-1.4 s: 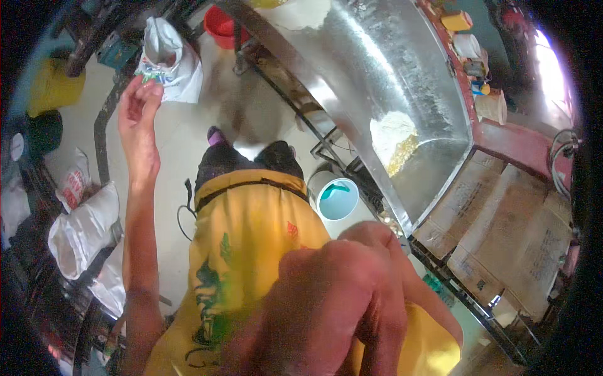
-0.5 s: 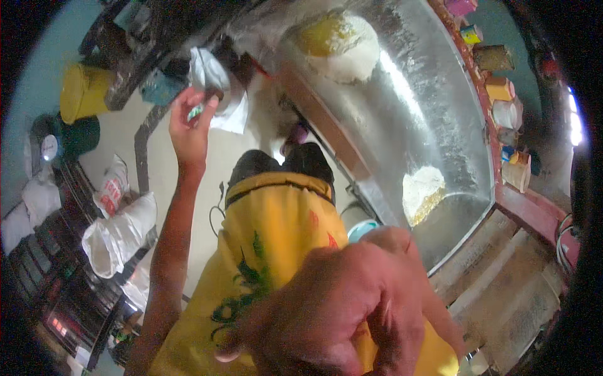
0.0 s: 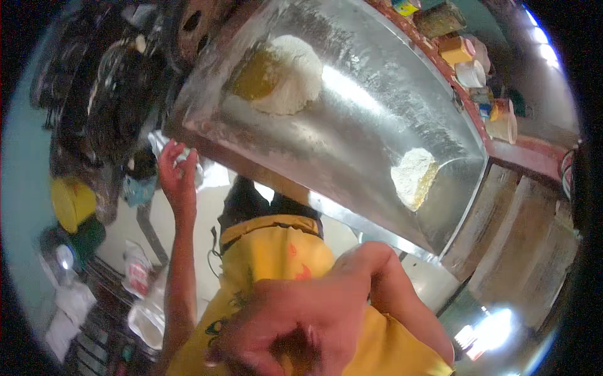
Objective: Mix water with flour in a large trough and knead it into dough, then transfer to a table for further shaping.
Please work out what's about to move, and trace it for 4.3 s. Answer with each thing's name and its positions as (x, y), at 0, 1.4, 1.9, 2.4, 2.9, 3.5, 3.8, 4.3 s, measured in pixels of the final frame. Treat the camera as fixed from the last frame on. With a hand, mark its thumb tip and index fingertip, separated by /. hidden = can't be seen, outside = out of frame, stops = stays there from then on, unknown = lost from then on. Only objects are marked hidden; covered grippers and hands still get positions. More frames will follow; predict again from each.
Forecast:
large flour and dough mass: (281, 75) (285, 84) (287, 82) (276, 85) (287, 85) (300, 88) (276, 79) (276, 86)
left hand: (196, 149)/(177, 137) (271, 8)/outside (280, 6)/outside (274, 9)/(257, 0) (274, 8)/(258, 1) (267, 10)/(250, 2) (279, 8)/(262, 0) (273, 8)/outside
right hand: outside/(271, 364) (296, 108)/(297, 111) (283, 72)/(289, 71) (286, 53)/(292, 58) (281, 77)/(284, 81) (273, 80)/(275, 82) (278, 77)/(283, 79) (295, 67)/(299, 73)

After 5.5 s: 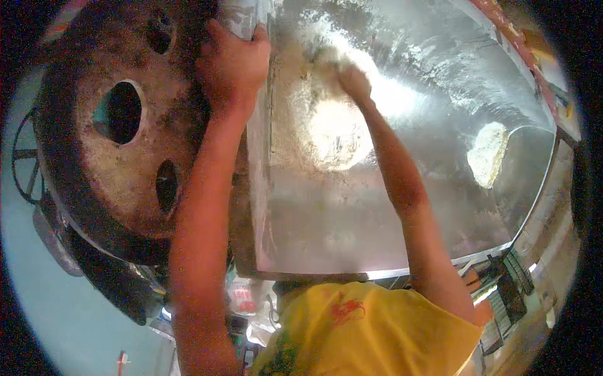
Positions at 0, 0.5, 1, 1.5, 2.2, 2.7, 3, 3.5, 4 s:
large flour and dough mass: (320, 105) (341, 100) (346, 95) (336, 96) (343, 102) (352, 102) (344, 105) stops
left hand: (276, 24)/(238, 22) (287, 25)/(247, 25) (286, 25)/(245, 23) (287, 21)/(246, 19) (311, 12)/(268, 8) (282, 20)/(244, 21) (292, 21)/(251, 19) (290, 22)/(251, 19) (289, 17)/(247, 12)
right hand: (344, 74)/(354, 73) (334, 133)/(337, 125) (315, 158)/(321, 148) (319, 104)/(329, 95) (366, 103)/(374, 104) (340, 56)/(353, 61) (311, 163)/(317, 148) (301, 104)/(312, 98) (343, 53)/(350, 44)

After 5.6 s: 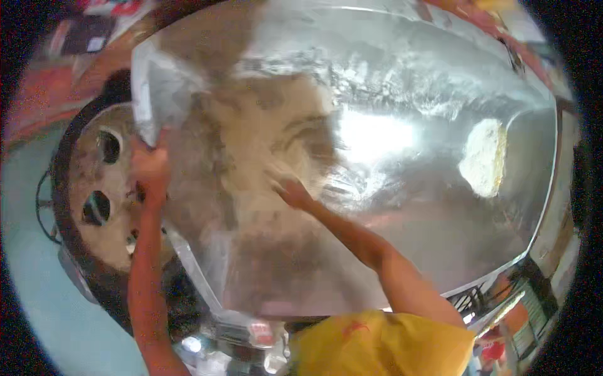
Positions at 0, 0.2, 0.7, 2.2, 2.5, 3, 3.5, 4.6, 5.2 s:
large flour and dough mass: (270, 155) (275, 152) (282, 157) (286, 161) (297, 148) (334, 141) (291, 162) (256, 159) (289, 185)
left hand: (168, 122)/(148, 128) (178, 118)/(155, 125) (188, 108)/(165, 113) (183, 111)/(162, 117) (200, 95)/(177, 99) (184, 106)/(162, 110) (199, 102)/(172, 105) (181, 113)/(154, 115) (187, 108)/(158, 112)
right hand: (280, 182)/(284, 171) (296, 183)/(299, 175) (258, 168)/(267, 158) (255, 140)/(257, 120) (276, 134)/(280, 128) (270, 179)/(270, 170) (291, 158)/(290, 146) (233, 114)/(230, 103) (282, 193)/(275, 178)

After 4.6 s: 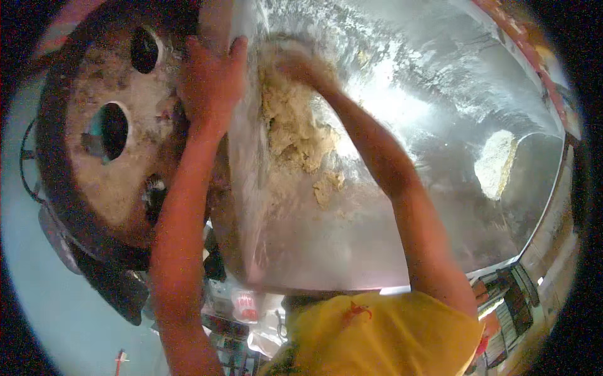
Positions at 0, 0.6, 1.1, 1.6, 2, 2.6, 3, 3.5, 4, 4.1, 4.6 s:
large flour and dough mass: (297, 118) (318, 152) (333, 148) (324, 153) (366, 147) (338, 132) (334, 139) (308, 151) (309, 180) (313, 186) (334, 116)
left hand: (250, 39)/(208, 38) (264, 34)/(217, 34) (277, 37)/(237, 22) (246, 37)/(211, 30) (267, 29)/(225, 18) (261, 39)/(218, 37) (268, 33)/(232, 18) (262, 41)/(218, 35) (259, 29)/(216, 28) (225, 52)/(189, 48) (259, 47)/(219, 41)
right hand: (282, 65)/(278, 53) (309, 159)/(305, 143) (297, 118)/(295, 105) (316, 127)/(322, 118) (368, 134)/(367, 125) (347, 123)/(351, 113) (295, 145)/(299, 137) (290, 146)/(285, 134) (308, 198)/(306, 188) (303, 223)/(305, 208) (315, 132)/(317, 118)

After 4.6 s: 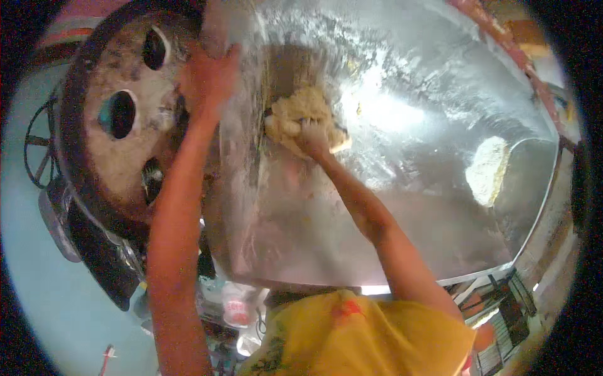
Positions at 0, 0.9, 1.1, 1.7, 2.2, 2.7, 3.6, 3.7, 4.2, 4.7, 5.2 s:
large flour and dough mass: (305, 122) (323, 107) (323, 107) (300, 118) (299, 141) (326, 162) (300, 136) (300, 136) (329, 171) (329, 129) (322, 97)
left hand: (226, 62)/(192, 59) (245, 31)/(208, 28) (210, 58)/(174, 62) (207, 41)/(170, 38) (221, 47)/(179, 51) (215, 57)/(190, 44) (211, 59)/(179, 65) (207, 59)/(173, 67) (215, 54)/(186, 52) (213, 63)/(182, 58) (222, 52)/(187, 55)
right hand: (288, 139)/(289, 125) (260, 89)/(263, 80) (226, 154)/(229, 145) (250, 120)/(257, 116) (282, 67)/(285, 64) (316, 170)/(325, 157) (318, 111)/(311, 97) (302, 86)/(294, 74) (319, 187)/(317, 177) (337, 139)/(345, 118) (301, 87)/(303, 83)

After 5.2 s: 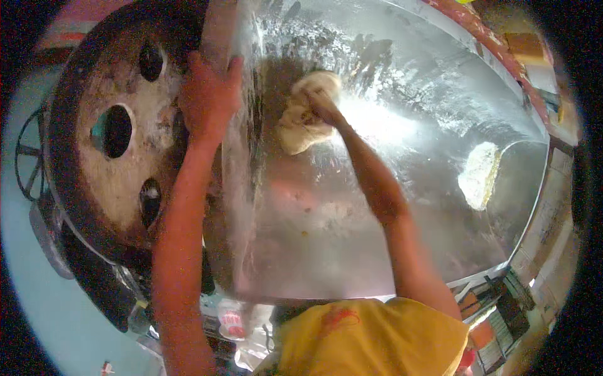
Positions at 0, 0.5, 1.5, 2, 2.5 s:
large flour and dough mass: (309, 113) (276, 195) (309, 198) (313, 139) (302, 141)
left hand: (216, 69)/(180, 72) (197, 80)/(162, 82) (271, 41)/(243, 45) (207, 76)/(173, 71) (221, 65)/(185, 73)
right hand: (288, 104)/(289, 100) (255, 200)/(259, 193) (302, 209)/(297, 198) (306, 143)/(308, 130) (292, 132)/(302, 128)

